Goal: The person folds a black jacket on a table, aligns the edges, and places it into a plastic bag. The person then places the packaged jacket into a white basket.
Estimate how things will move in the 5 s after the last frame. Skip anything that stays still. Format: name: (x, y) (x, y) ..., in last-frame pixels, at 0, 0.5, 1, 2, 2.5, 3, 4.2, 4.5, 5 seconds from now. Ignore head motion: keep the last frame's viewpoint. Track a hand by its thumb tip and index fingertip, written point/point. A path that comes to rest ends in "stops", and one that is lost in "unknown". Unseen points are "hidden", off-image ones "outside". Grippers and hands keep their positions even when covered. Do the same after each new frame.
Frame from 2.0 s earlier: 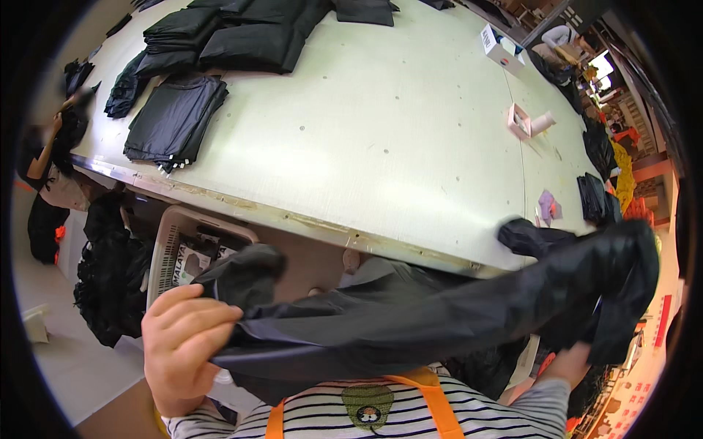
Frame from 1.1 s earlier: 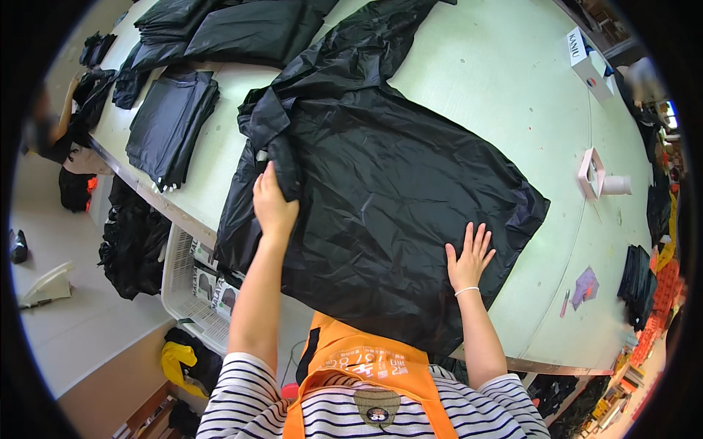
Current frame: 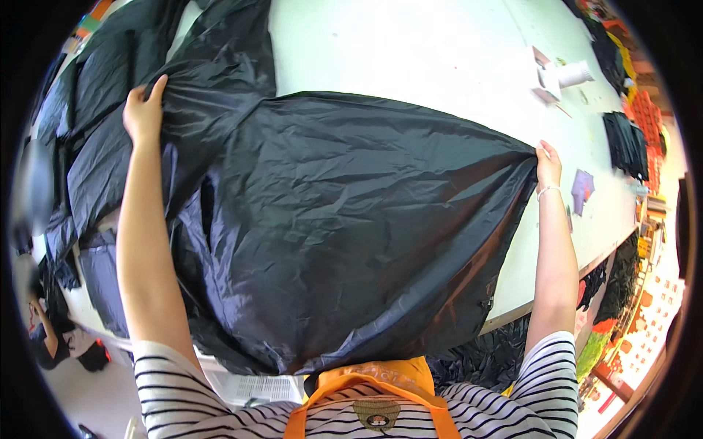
black jacket: (341, 219) (306, 240) (338, 241) (327, 269) (347, 252) (387, 261) (395, 296) (371, 210) (356, 222)
left hand: (164, 80)/(146, 91) (236, 323)/(201, 320) (244, 254)/(211, 237) (239, 370)/(217, 368) (225, 262)/(192, 253) (216, 290)/(185, 283) (130, 366)/(149, 345) (196, 303)/(183, 290) (210, 328)/(203, 330)
right hand: (543, 147)/(548, 144) (419, 283)/(440, 255) (465, 169)/(481, 146) (386, 248)/(392, 221) (415, 260)/(425, 232) (522, 289)/(524, 289) (570, 211)/(568, 206) (545, 193)/(540, 187) (542, 225)/(540, 229)

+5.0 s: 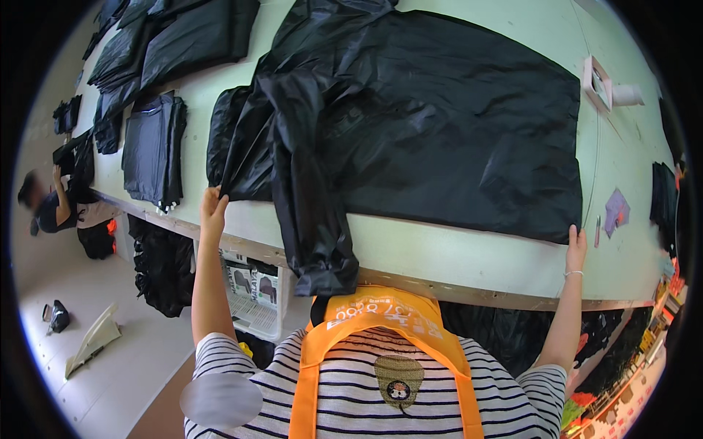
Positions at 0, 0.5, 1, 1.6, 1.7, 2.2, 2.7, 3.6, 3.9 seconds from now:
black jacket: (401, 132) (389, 148) (382, 154) (435, 150) (439, 150) (440, 142) (410, 125) (421, 144) (406, 187)
left hand: (227, 197)/(220, 196) (236, 204)/(228, 208) (237, 201)/(230, 204) (360, 183)/(361, 150) (382, 177)/(380, 138) (373, 180)/(362, 130) (373, 188)/(364, 139) (212, 140)/(199, 128) (271, 225)/(260, 199)
right hand: (573, 226)/(570, 231) (531, 221)/(532, 218) (458, 272)/(451, 233) (567, 200)/(565, 201) (579, 200)/(571, 194) (595, 216)/(589, 219) (514, 191)/(523, 171) (577, 182)/(579, 166) (502, 250)/(511, 230)

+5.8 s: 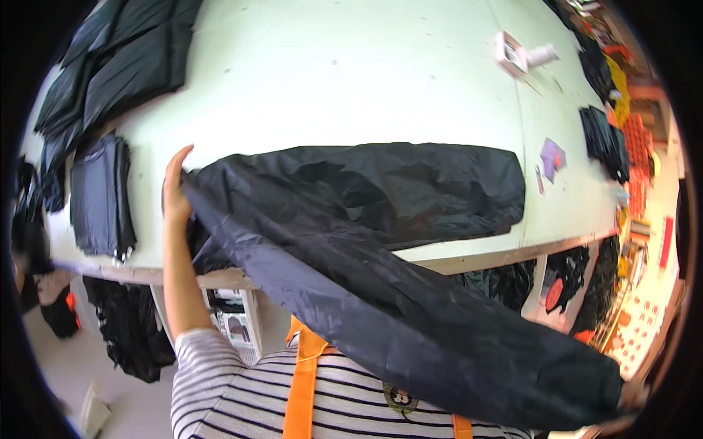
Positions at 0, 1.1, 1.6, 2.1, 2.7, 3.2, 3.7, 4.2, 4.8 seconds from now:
black jacket: (357, 214) (383, 196) (373, 195) (394, 197) (385, 196) (339, 200) (291, 201) (295, 196) (286, 215)
left hand: (192, 180)/(192, 162) (353, 235)/(344, 183) (337, 224)/(340, 211) (364, 206)/(353, 164) (445, 220)/(445, 183) (371, 170)/(384, 176) (339, 167)/(360, 175) (342, 189)/(349, 187) (328, 205)/(327, 203)

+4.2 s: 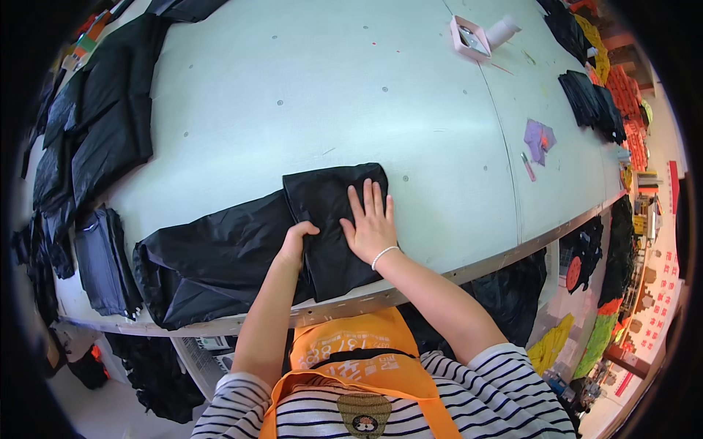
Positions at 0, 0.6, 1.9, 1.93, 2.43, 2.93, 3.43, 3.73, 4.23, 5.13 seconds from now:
black jacket: (272, 241) (269, 259) (236, 280) (235, 281) (241, 284) (219, 275) (223, 281) (228, 276) (231, 275) (310, 228)
folded black pants: (110, 143) (110, 143) (110, 143) (110, 143) (122, 171) (310, 247) (312, 239) (308, 241) (303, 243) hidden
left hand: (316, 228)/(326, 224) (307, 245)/(307, 242) (320, 268)/(299, 218) (322, 268)/(301, 218) (323, 272)/(305, 222) (294, 256)/(286, 230) (186, 266)/(161, 255) (187, 273)/(165, 264) (171, 326)/(175, 324) (352, 279)/(350, 269)
right hand: (344, 220)/(354, 188) (334, 153)/(341, 160) (152, 140)/(156, 137) (144, 135)/(150, 132) (161, 147)/(162, 149) (373, 230)/(380, 213) (383, 218)/(392, 176) (343, 233)/(328, 203) (322, 260)/(302, 228) (347, 165)/(360, 156)

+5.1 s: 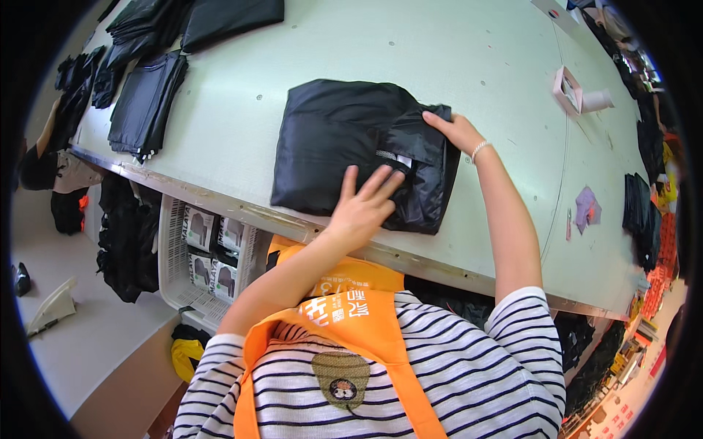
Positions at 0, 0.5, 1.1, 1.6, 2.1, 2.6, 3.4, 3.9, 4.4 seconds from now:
black jacket: (362, 154) (349, 175) (346, 175) (350, 170) (340, 172) (341, 171) (278, 105) (282, 104) (294, 107)
black packaging bag: (146, 104) (146, 104) (146, 104) (146, 104) (146, 104) (146, 104) (146, 104) (146, 104) (132, 104)
left hand: (376, 221)/(380, 209) (319, 221)/(280, 177) (309, 224)/(298, 213) (312, 222)/(300, 206) (312, 227)/(297, 207) (305, 196)/(292, 191) (291, 181)/(289, 163) (174, 117)/(163, 100) (153, 104)/(160, 91)
right hand: (425, 116)/(436, 122) (413, 223)/(425, 214) (383, 259)/(422, 187) (382, 249)/(403, 216) (380, 167)/(412, 162) (371, 173)/(424, 152) (276, 154)/(289, 105) (284, 151)/(288, 107) (288, 144)/(304, 113)

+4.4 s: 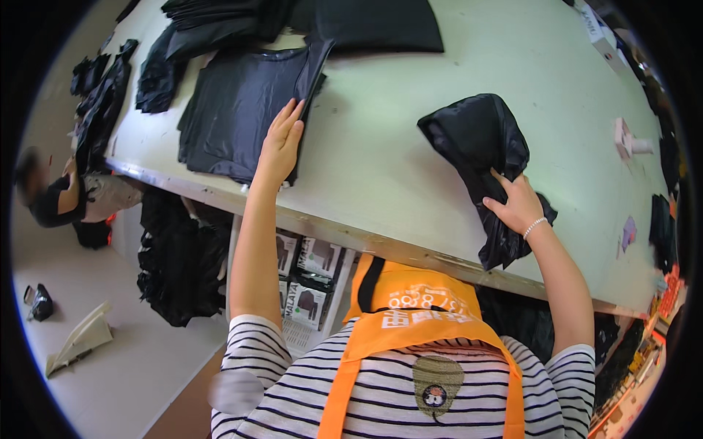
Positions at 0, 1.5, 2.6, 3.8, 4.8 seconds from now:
black jacket: (489, 165) (484, 246) (503, 272) (498, 232) (548, 217)
black packaging bag: (250, 113) (500, 157) (459, 161) (541, 168) (534, 153)
left hand: (299, 122)/(303, 104) (442, 190)/(442, 156) (523, 200)/(515, 187) (470, 234)/(483, 214) (516, 234)/(577, 214)
right hand: (488, 202)/(496, 172) (485, 278)/(492, 251) (485, 260)/(491, 247) (534, 192)/(549, 177) (515, 228)/(506, 217)

